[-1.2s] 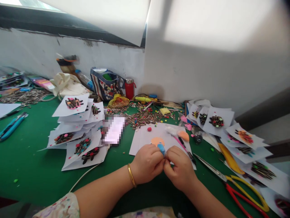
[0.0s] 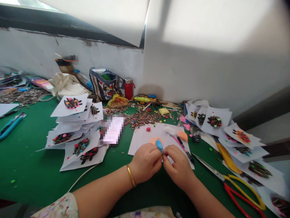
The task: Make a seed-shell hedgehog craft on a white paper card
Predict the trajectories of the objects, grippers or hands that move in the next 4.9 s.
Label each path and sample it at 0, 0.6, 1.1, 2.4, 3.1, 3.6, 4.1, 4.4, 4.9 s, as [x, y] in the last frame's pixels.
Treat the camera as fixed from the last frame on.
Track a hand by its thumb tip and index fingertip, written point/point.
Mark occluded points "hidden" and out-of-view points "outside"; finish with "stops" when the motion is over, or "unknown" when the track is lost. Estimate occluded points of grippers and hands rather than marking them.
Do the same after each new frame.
blue clay in clear plastic bag: [159, 145] [162, 147] [163, 148] [162, 148] [161, 148] [162, 153] [166, 156] stops
left hand: [161, 157]/[161, 162] [161, 157]/[161, 161] [163, 159]/[161, 164] [162, 158]/[161, 163] [160, 159]/[160, 163] [157, 154]/[156, 160] [158, 155]/[157, 159] [161, 156]/[161, 162] [163, 151]/[158, 157]
right hand: [165, 156]/[164, 159] [164, 156]/[165, 161] [167, 157]/[168, 164] [166, 159]/[169, 165] [166, 159]/[168, 164] [160, 167]/[162, 146] [159, 164]/[161, 147] [164, 158]/[163, 157] [162, 162]/[160, 151]

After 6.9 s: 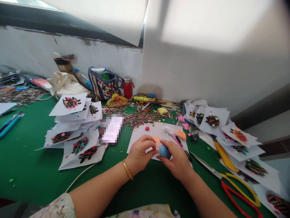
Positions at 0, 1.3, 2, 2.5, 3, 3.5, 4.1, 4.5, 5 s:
blue clay in clear plastic bag: [164, 151] [163, 153] [163, 154] [165, 161] [166, 165] [166, 165] [166, 160] [166, 156] [165, 147]
small piece of blue clay: hidden hidden hidden hidden hidden hidden [154, 149] [150, 144] [150, 139]
left hand: [157, 150]/[157, 150] [157, 151]/[160, 148] [158, 152]/[159, 153] [162, 160]/[165, 154] [163, 161]/[166, 157] [162, 158]/[164, 159] [155, 149]/[158, 148] [154, 144]/[154, 144] [150, 135]/[152, 138]
right hand: [159, 155]/[160, 142] [159, 156]/[157, 141] [156, 157]/[154, 147] [164, 167]/[158, 164] [166, 165]/[160, 167] [167, 163]/[161, 168] [167, 156]/[159, 159] [166, 152]/[158, 153] [167, 145]/[161, 137]

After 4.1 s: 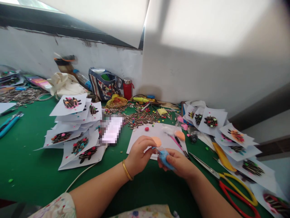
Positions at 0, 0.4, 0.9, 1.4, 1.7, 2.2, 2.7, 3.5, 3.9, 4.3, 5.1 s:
blue clay in clear plastic bag: [165, 159] [165, 156] [164, 147] [171, 122] [170, 124] [174, 125] stops
small piece of blue clay: [154, 148] [150, 144] [150, 139] hidden hidden hidden hidden hidden [134, 123] hidden hidden
left hand: [154, 149]/[157, 148] [153, 144]/[154, 145] [150, 135]/[151, 138] [151, 137]/[151, 139] [154, 140]/[154, 142] [151, 140]/[152, 142] [133, 133]/[132, 137] [133, 127]/[133, 130] [143, 131]/[146, 129] [159, 147]/[159, 146] [161, 150]/[159, 152]
right hand: [166, 156]/[158, 159] [165, 152]/[157, 153] [166, 145]/[160, 137] [171, 122]/[171, 120] [172, 122]/[171, 118] [166, 143]/[162, 139] [165, 144]/[161, 142] [164, 145]/[160, 143] [164, 145]/[160, 143] [164, 148]/[159, 142] [165, 151]/[158, 144]

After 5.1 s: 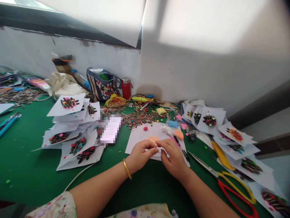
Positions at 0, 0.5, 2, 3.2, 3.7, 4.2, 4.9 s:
right hand: [163, 151]/[156, 143] [159, 154]/[154, 144] [165, 151]/[157, 143] [163, 152]/[156, 143] [159, 153]/[157, 150] stops

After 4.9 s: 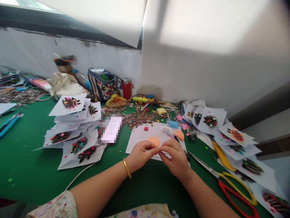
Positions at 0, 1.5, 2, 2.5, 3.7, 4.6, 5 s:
left hand: [161, 150]/[159, 152] [160, 151]/[156, 153] [159, 148]/[158, 149] [157, 145]/[159, 150] [159, 149]/[152, 146] [152, 143]/[151, 145] [137, 133]/[133, 137]
right hand: [161, 152]/[157, 149] [159, 152]/[158, 151] [161, 150]/[159, 147] [163, 149]/[158, 145] [174, 138]/[173, 139] [173, 140]/[174, 143] [172, 140]/[172, 143]

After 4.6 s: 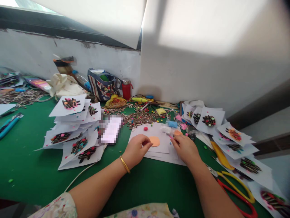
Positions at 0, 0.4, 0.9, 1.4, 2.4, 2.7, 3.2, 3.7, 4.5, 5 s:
left hand: [152, 143]/[150, 145] [136, 133]/[133, 137] [136, 130]/[132, 133] [169, 180]/[167, 179] [158, 154]/[160, 153] [156, 150]/[162, 148] [157, 150]/[162, 148] [149, 141]/[149, 142] [133, 129]/[134, 127] [133, 134]/[135, 131]
right hand: [172, 140]/[174, 143] [171, 140]/[171, 142] [170, 141]/[169, 142] [162, 150]/[156, 143] [154, 165]/[157, 168] [162, 150]/[158, 152] [162, 149]/[158, 146] [163, 146]/[159, 142] stops

